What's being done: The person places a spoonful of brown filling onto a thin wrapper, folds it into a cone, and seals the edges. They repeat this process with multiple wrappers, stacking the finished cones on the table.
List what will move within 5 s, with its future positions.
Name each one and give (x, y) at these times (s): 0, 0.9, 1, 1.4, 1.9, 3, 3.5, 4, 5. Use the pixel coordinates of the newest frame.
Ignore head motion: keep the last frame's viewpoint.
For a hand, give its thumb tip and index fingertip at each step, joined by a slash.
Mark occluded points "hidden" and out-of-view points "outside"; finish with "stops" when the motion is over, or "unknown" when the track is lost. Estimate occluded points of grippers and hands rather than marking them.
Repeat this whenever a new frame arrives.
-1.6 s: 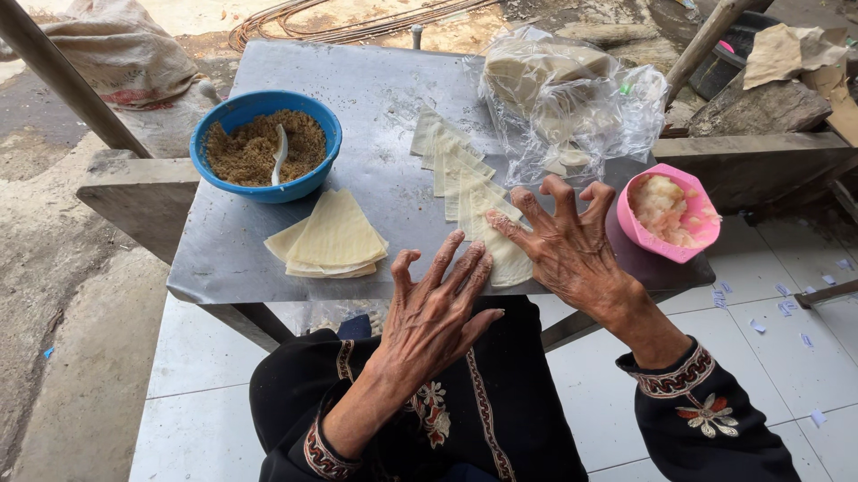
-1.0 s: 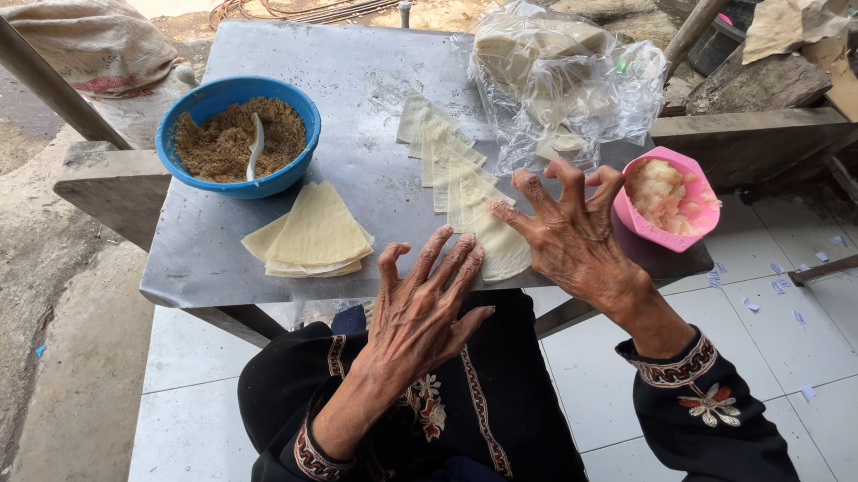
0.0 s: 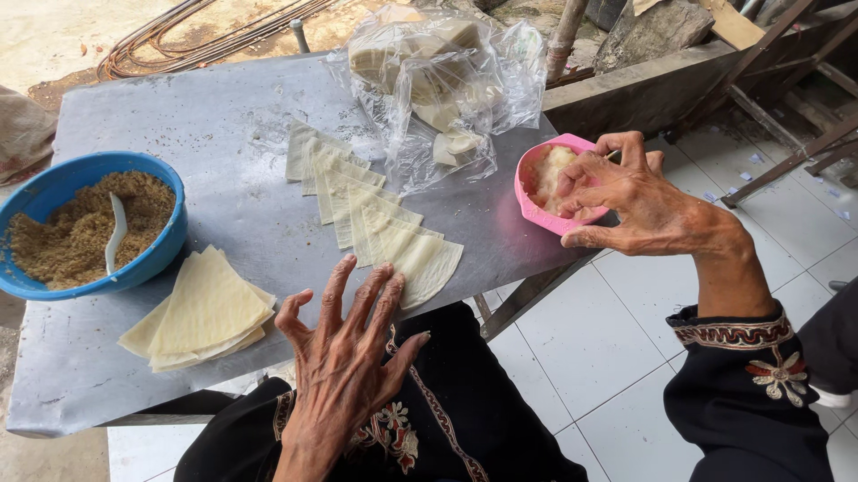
white plastic spoon: (118, 232) (118, 232) (118, 232) (118, 232) (118, 232) (108, 241) (132, 218) (139, 221) (175, 183)
left hand: (425, 346)/(396, 282) (429, 349)/(400, 287) (428, 350)/(399, 287) (425, 350)/(399, 288) (422, 348)/(396, 288) (409, 352)/(381, 302) (419, 340)/(388, 296) (413, 335)/(385, 294) (411, 331)/(390, 287)
right hand: (570, 254)/(563, 218) (432, 240)/(385, 226) (432, 237)/(385, 225) (435, 240)/(397, 225) (454, 247)/(442, 240) (112, 291)/(102, 275) (132, 243)/(141, 238) (158, 241)/(144, 227) (167, 156)/(168, 165)

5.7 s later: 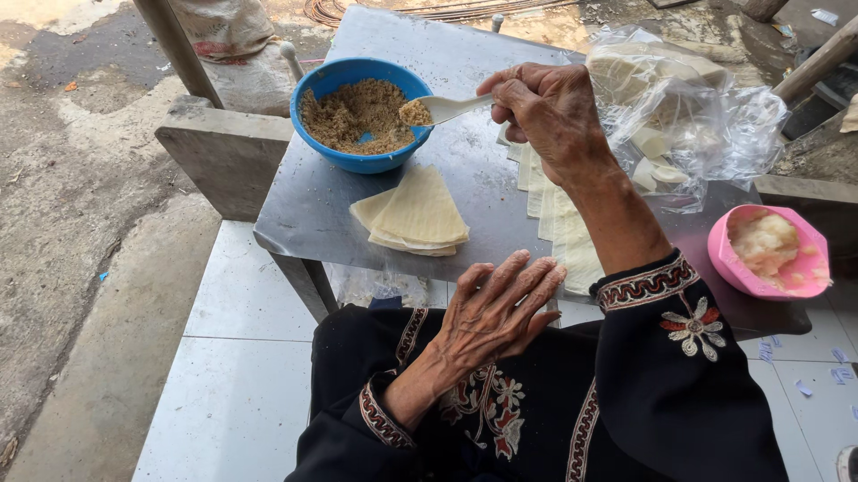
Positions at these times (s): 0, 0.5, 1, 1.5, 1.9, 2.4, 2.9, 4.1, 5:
white plastic spoon: (446, 108) (608, 204) (643, 258) (642, 259) (643, 258) (648, 250) (498, 122) (449, 121) (449, 121)
left hand: (555, 315)/(559, 271) (557, 309)/(561, 274) (577, 300)/(584, 281) (575, 294)/(582, 276) (571, 288)/(579, 273) (562, 290)/(591, 267) (566, 287)/(596, 268) (593, 287)/(598, 258) (565, 286)/(594, 269)
right hand: (499, 86)/(484, 95) (680, 198)/(658, 197) (701, 267)/(687, 260) (696, 267)/(685, 259) (692, 271)/(688, 259) (694, 267)/(687, 254) (555, 132)/(534, 122) (620, 270)/(627, 257) (605, 299)/(610, 261)

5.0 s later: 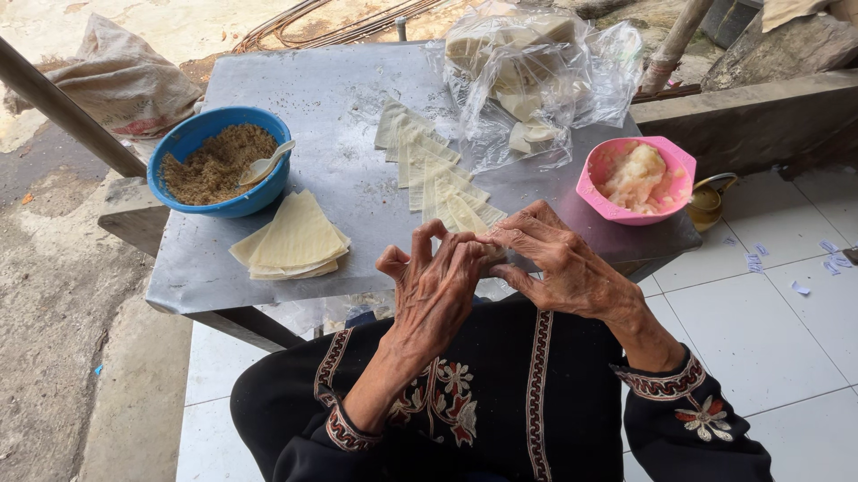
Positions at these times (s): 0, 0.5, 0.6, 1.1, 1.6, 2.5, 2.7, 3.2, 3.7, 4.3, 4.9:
thin triangular pastry wrapper: (491, 245) (474, 237) stops
left hand: (465, 273)/(482, 250) (484, 279)/(476, 254) (488, 282)/(474, 256) (464, 259)/(471, 241) (466, 254)/(470, 242) (467, 258)/(475, 237) (457, 258)/(471, 234) (459, 251)/(469, 235) (468, 249)/(465, 234) (458, 246)/(459, 234) (460, 238)/(458, 232)
right hand: (496, 276)/(485, 240) (494, 259)/(481, 238) (495, 255)/(482, 239) (496, 244)/(480, 235) (488, 245)/(480, 238) (490, 246)/(477, 233) (488, 245)/(476, 227) (483, 236)/(479, 224) (484, 241)/(476, 226) (484, 227)/(472, 220) (479, 229)/(471, 215)

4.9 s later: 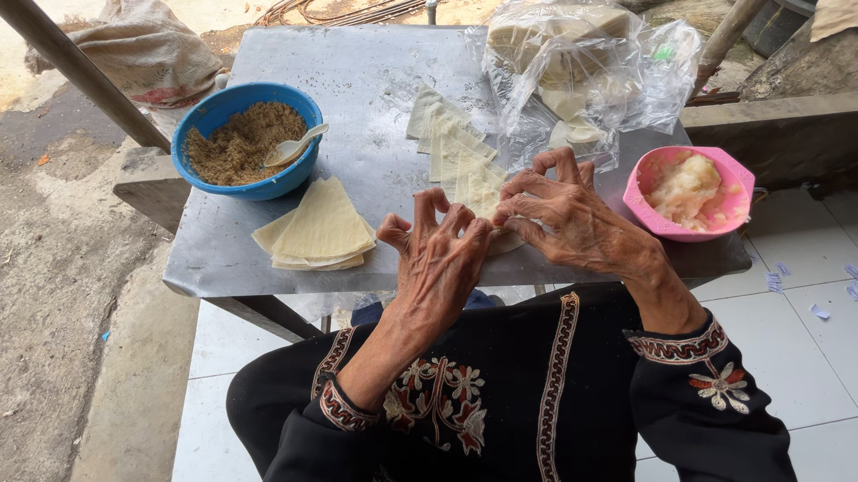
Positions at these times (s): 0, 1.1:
left hand: (486, 241)/(485, 234) (483, 237)/(477, 217)

